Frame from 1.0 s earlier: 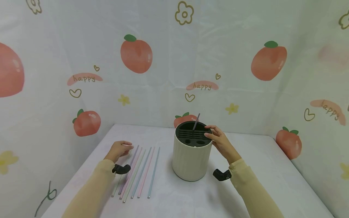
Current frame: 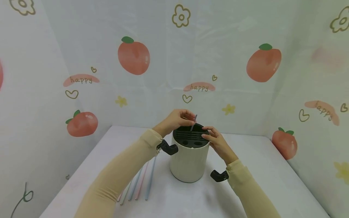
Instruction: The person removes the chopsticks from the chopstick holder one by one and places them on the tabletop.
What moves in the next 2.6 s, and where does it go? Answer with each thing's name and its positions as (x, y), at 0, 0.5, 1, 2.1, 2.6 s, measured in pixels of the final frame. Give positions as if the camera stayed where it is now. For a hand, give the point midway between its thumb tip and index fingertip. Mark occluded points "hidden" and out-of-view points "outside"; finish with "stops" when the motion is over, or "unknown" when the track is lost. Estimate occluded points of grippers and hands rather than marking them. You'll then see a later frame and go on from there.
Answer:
purple chopstick: (193, 125) (194, 124) (171, 94) (115, 168) (116, 171)
left hand: (194, 121) (193, 125) (162, 83) (117, 154) (119, 159)

